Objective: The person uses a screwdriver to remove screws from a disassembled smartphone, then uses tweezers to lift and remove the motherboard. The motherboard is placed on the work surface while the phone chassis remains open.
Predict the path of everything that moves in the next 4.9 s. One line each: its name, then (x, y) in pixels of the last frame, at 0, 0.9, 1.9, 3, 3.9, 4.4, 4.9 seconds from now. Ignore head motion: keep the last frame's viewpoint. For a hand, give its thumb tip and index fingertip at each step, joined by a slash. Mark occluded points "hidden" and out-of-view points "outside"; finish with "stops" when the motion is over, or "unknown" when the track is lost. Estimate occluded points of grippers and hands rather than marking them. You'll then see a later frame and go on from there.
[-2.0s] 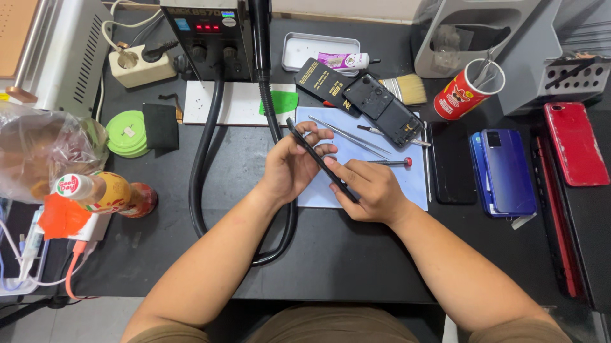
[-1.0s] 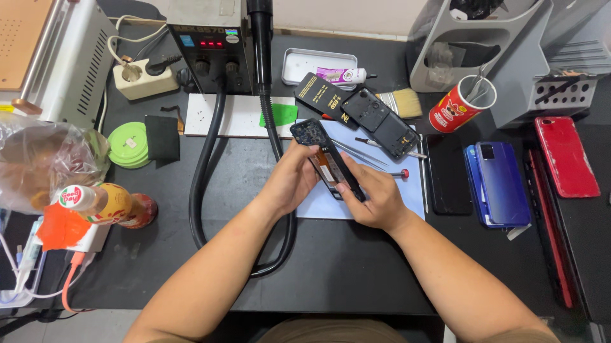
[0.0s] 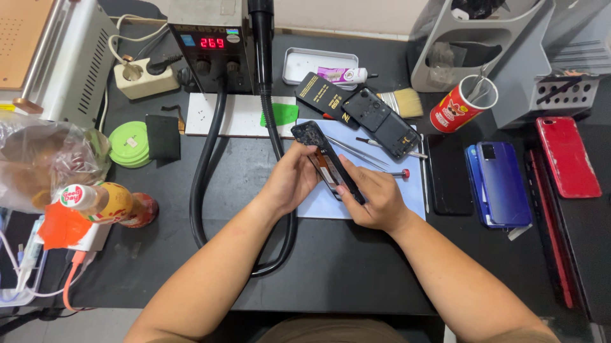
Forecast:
open black smartphone chassis: (328, 163) (339, 163) (329, 160) (337, 155) (357, 144) stops
blue phone motherboard: (308, 134) (315, 137) (302, 144) (312, 139) (330, 125) stops
left hand: (311, 145)/(328, 142) (320, 151)/(314, 127) (303, 143)/(308, 128) (307, 145)/(313, 126) (322, 148)/(309, 128) (323, 149)/(308, 133) (326, 148)/(315, 135)
right hand: (340, 187)/(341, 155) (356, 180)/(353, 161) (349, 176)/(340, 166) (358, 166)/(353, 154) (382, 152)/(384, 140) (383, 152)/(384, 141) (381, 153)/(380, 144)

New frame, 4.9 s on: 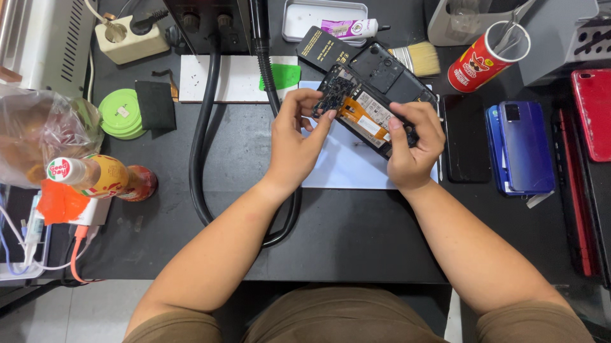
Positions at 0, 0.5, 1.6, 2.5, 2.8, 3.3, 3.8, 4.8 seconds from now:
open black smartphone chassis: (368, 112) (360, 118) (355, 120) (354, 121) (352, 116) (357, 128) stops
blue phone motherboard: (333, 92) (330, 99) (326, 100) (321, 109) (318, 109) (324, 112) (328, 135) (327, 135)
left hand: (333, 116)/(320, 100) (325, 112)/(321, 101) (324, 110)/(315, 92) (321, 110)/(323, 93) (321, 113)/(319, 88) (332, 117)/(323, 89) (322, 138)/(331, 123) (323, 140)/(333, 120)
right hand: (394, 120)/(394, 109) (365, 127)/(380, 114) (364, 129)/(378, 116) (360, 128)/(374, 111) (338, 150)/(360, 106) (374, 138)/(365, 111) stops

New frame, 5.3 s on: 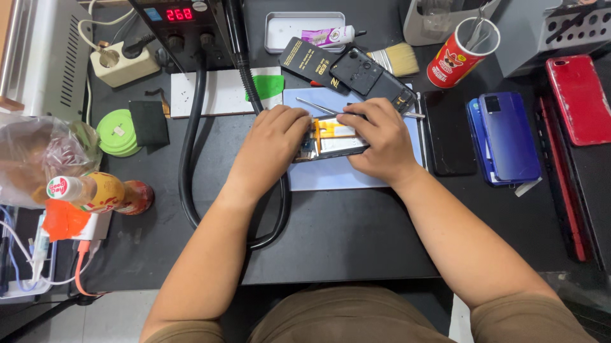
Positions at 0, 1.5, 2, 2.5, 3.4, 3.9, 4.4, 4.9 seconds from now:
open black smartphone chassis: (336, 136) (334, 138) (333, 138) (338, 138) (335, 138) (332, 168) (334, 159) (337, 156)
blue phone motherboard: (307, 139) hidden hidden hidden (272, 99) (274, 103) (277, 106) (305, 123)
left hand: (302, 139)/(310, 120) (303, 142)/(309, 125) (306, 144)/(312, 128) (311, 142)/(310, 119) (288, 113)/(261, 81) (292, 117)/(258, 84) (293, 122)/(261, 86) (314, 143)/(295, 101)
right hand: (356, 143)/(342, 118) (353, 145)/(339, 121) (354, 145)/(340, 119) (355, 144)/(344, 117) (351, 156)/(341, 112) (335, 193)/(334, 147) (337, 185)/(334, 137) (340, 184)/(335, 138)

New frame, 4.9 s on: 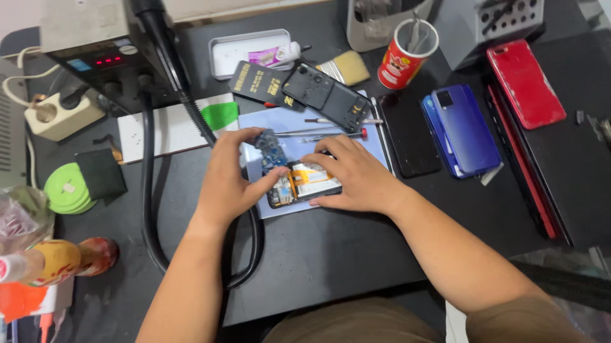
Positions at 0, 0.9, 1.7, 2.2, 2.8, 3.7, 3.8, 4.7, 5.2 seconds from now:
blue phone motherboard: (270, 152) (264, 152) (284, 158) (279, 152) (282, 146) (293, 136) (292, 137) (293, 144) (296, 145)
left hand: (282, 171)/(256, 131) (277, 171)/(253, 134) (278, 159)/(279, 153) (260, 144)/(265, 145) (264, 147)/(270, 143) (269, 154)/(264, 141) (269, 155)/(264, 142) (273, 154)/(266, 148) (277, 159)/(272, 152)
right hand: (315, 208)/(304, 162) (313, 210)/(304, 171) (298, 157)/(297, 149) (295, 171)/(299, 150) (297, 159)/(296, 140) (304, 148)/(305, 132) (304, 149)/(305, 133) (308, 146)/(312, 131) (309, 143)/(316, 128)

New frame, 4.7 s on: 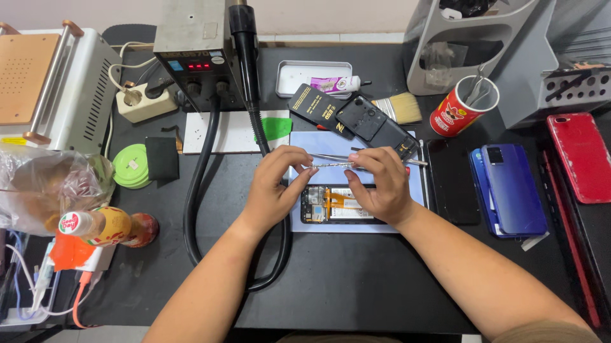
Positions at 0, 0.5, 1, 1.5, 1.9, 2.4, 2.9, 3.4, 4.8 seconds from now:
blue phone motherboard: (333, 165) (336, 166) (333, 165) (331, 167) (333, 177) (327, 175) (327, 177) (329, 187) (314, 153)
left hand: (313, 172)/(308, 165) (316, 176)/(313, 169) (312, 172)/(306, 162) (314, 175)/(310, 148) (328, 198)/(316, 166) (330, 196)/(319, 162) (331, 199)/(323, 174) (335, 206)/(330, 183) (311, 171)/(312, 160)
right hand: (346, 170)/(354, 156) (347, 167)/(358, 154) (348, 170)/(359, 160) (338, 184)/(342, 180) (340, 187)/(344, 179) (339, 186)/(345, 176) (334, 197)/(347, 174) (329, 201)/(339, 170) (335, 178)/(342, 154)

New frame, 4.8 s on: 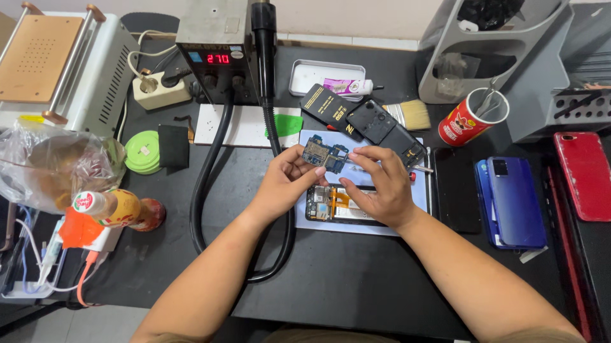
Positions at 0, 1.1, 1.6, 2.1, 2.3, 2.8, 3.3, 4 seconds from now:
blue phone motherboard: (325, 154) (330, 161) (331, 164) (322, 162) (306, 149) (313, 153) stops
left hand: (320, 171)/(322, 160) (330, 181)/(323, 170) (330, 183)/(324, 169) (325, 177)/(321, 149) (314, 164)/(303, 141) (319, 167)/(308, 143) (320, 169)/(310, 146) (318, 166)/(307, 143)
right hand: (343, 180)/(352, 156) (341, 181)/(338, 169) (341, 181)/(341, 172) (341, 182)/(341, 169) (348, 170)/(352, 159) (348, 169)/(350, 157) (348, 171)/(345, 163) (350, 163)/(349, 156)

